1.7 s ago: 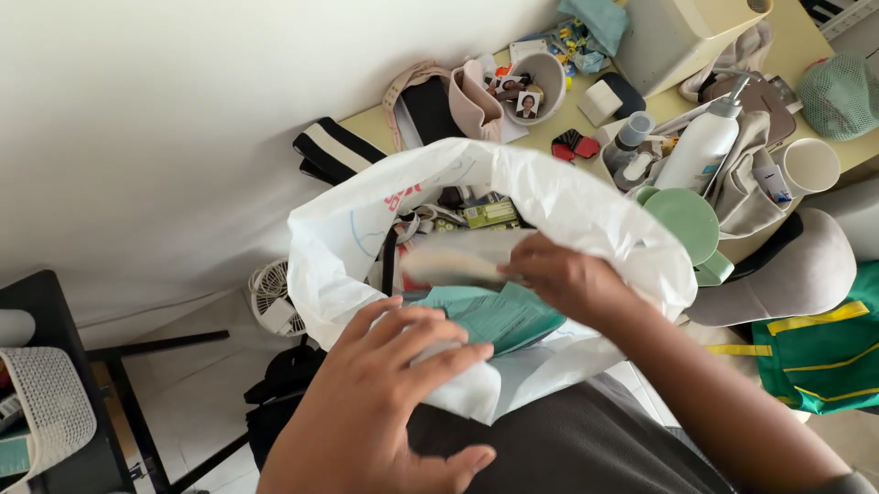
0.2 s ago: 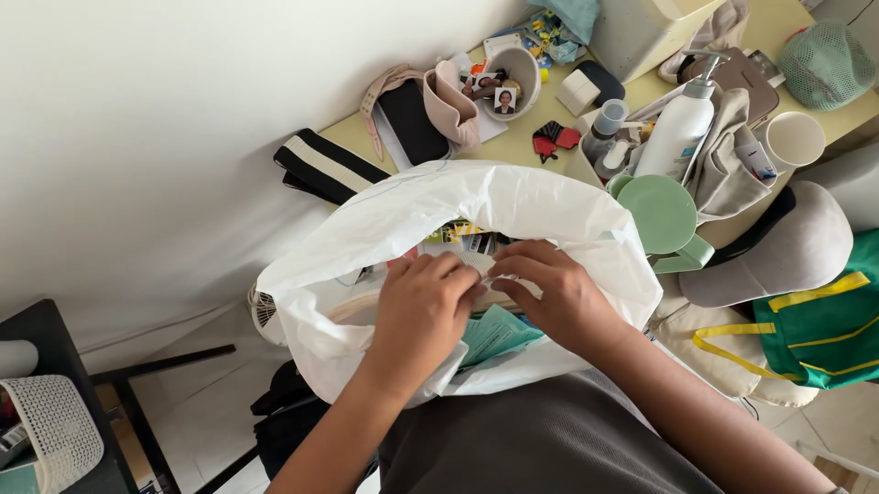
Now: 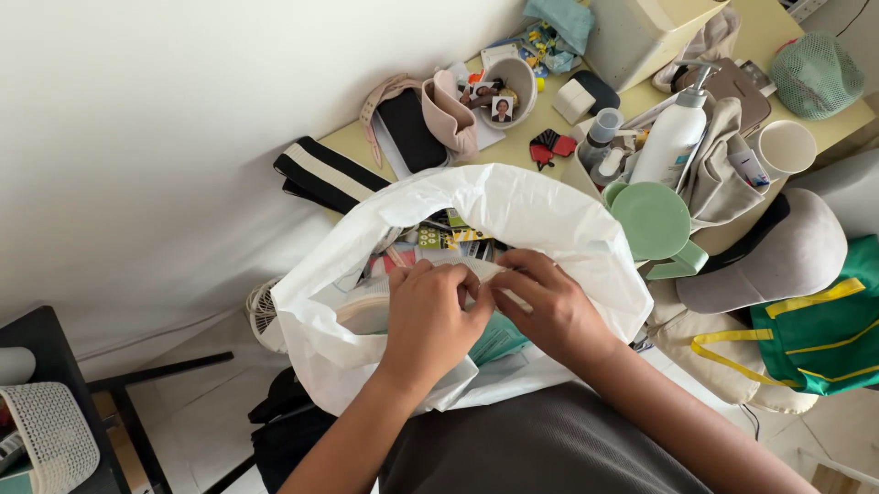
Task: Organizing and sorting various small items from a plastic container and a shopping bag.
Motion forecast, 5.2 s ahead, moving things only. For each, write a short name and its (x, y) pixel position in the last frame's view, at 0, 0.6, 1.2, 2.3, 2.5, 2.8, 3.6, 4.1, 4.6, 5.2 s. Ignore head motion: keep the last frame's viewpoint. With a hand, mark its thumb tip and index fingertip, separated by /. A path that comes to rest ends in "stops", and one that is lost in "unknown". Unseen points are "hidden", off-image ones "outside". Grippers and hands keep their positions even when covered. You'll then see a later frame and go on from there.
translucent mesh zipper pouch: (439, 291) (431, 277) (427, 289) (447, 282) (444, 282) (442, 287) (458, 290) (454, 284) (444, 289) (442, 285)
clear packet of small items: hidden (428, 274) (428, 274) (524, 242) (465, 279) hidden hidden hidden hidden hidden
bright teal-handled scissors: hidden hidden hidden hidden hidden hidden (610, 276) (618, 304) (546, 270) (536, 268)
left hand: (488, 287)/(474, 298) (398, 295)/(396, 267) (424, 357)/(430, 345) (430, 340)/(441, 322) (431, 343)/(439, 324) (438, 352)/(445, 330) (438, 352)/(447, 330) (475, 297)/(471, 269) (459, 310)/(450, 261) (446, 285)/(457, 257)
right hand: (498, 297)/(496, 282) (492, 296)/(484, 281) (457, 313)/(441, 246) (553, 287)/(564, 238) (496, 318)/(488, 256) (442, 295)/(439, 276) (668, 270)/(648, 255) (654, 312)/(604, 234) (494, 272)/(504, 237) (491, 276)/(503, 237)

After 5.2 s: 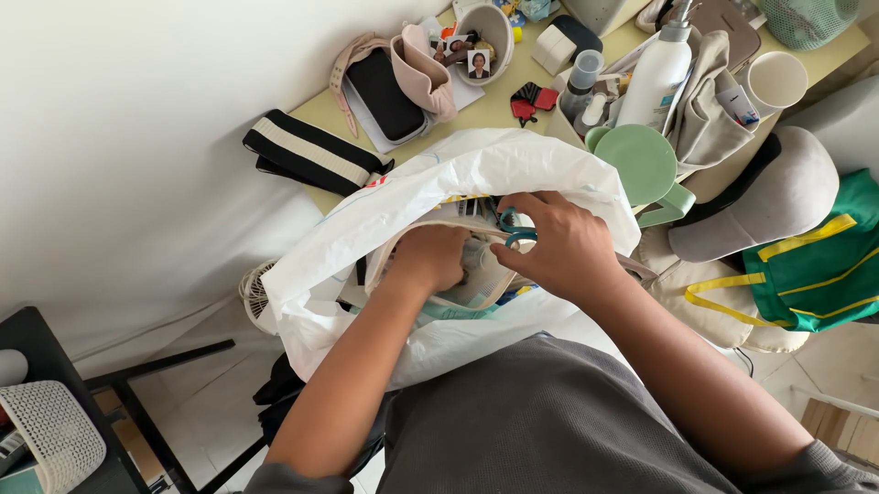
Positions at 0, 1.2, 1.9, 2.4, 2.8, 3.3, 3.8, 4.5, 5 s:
translucent mesh zipper pouch: (446, 268) (451, 268) (445, 266) (456, 270) (452, 301) (452, 301) (452, 301) (417, 282) (422, 288)
bright teal-handled scissors: (543, 239) (540, 234) (550, 220) (549, 226) (559, 226) (531, 283) (579, 262) (455, 282) (469, 293)
gray-blue-handled scissors: hidden hidden hidden (451, 266) (428, 252) (456, 255) (547, 178) (388, 294) (386, 280)
left hand: (454, 266)/(463, 237) (468, 286)/(458, 263) (451, 273)/(447, 244) (438, 277)/(431, 262) (396, 221)/(390, 219) (418, 228)/(410, 226) (429, 265)/(425, 254) (377, 343)/(360, 307) (395, 313)/(375, 297)
right hand: (497, 252)/(505, 211) (502, 252)/(510, 207) (497, 236)/(521, 196) (505, 247)/(521, 201) (518, 227)/(523, 192) (473, 267)/(471, 260) (539, 215)/(528, 233) (402, 316)/(408, 291) (398, 302)/(409, 288)

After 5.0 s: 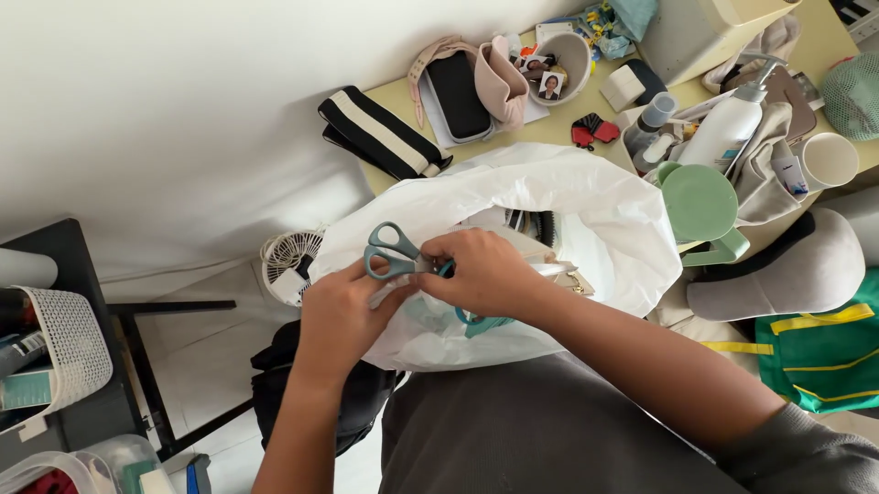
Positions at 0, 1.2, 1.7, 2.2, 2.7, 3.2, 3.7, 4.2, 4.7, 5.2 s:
white plastic shopping bag: (494, 258) (494, 258) (494, 258) (437, 271) (464, 286) (479, 264) (436, 283) (454, 285) (627, 314) (814, 393)
translucent mesh zipper pouch: (446, 274) (429, 280) stops
bright teal-handled scissors: (488, 291) hidden (637, 280) (616, 236) (596, 240) (767, 230) (753, 294) (797, 289) outside outside
gray-blue-handled scissors: (412, 261) hidden (672, 123) (696, 95) (710, 105) outside (632, 222) (870, 194) outside outside
left hand: (413, 293)/(398, 274) (349, 292)/(338, 273) (378, 325)/(363, 287) (319, 310)/(297, 313) (470, 309)/(470, 261) (356, 249)/(313, 219) (267, 292)/(234, 257) (185, 324)/(175, 310) (407, 296)/(374, 263) (624, 295)/(587, 246)

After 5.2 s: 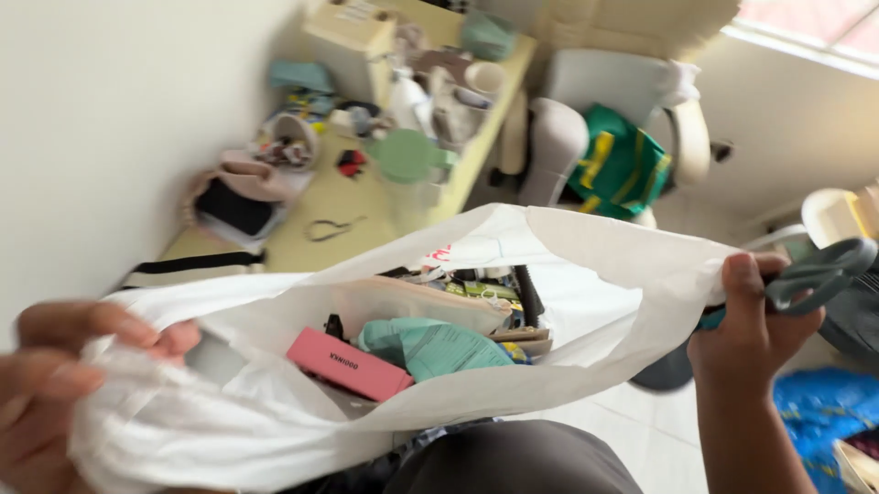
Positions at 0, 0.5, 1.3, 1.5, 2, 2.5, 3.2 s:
white plastic shopping bag: (426, 336) (691, 217) (684, 66) (626, 76) (600, 92) (627, 53) (627, 53)
bright teal-handled scissors: (714, 318) (744, 291) (695, 127) (644, 135) (627, 145) (731, 102) outside
gray-blue-handled scissors: (803, 285) (784, 251) (719, 84) (655, 93) (643, 113) (781, 68) outside
left hand: (215, 347)/(158, 328) (540, 207)/(571, 161) (623, 68)/(649, 43) (579, 75)/(596, 59) (565, 101)/(573, 94) (710, 114)/(701, 113) outside/(865, 186)
right hand: (736, 269)/(724, 285) (762, 243)/(750, 262) (706, 88)/(700, 96) (648, 101)/(645, 112) (633, 115)/(625, 125) (765, 68)/(753, 71) outside

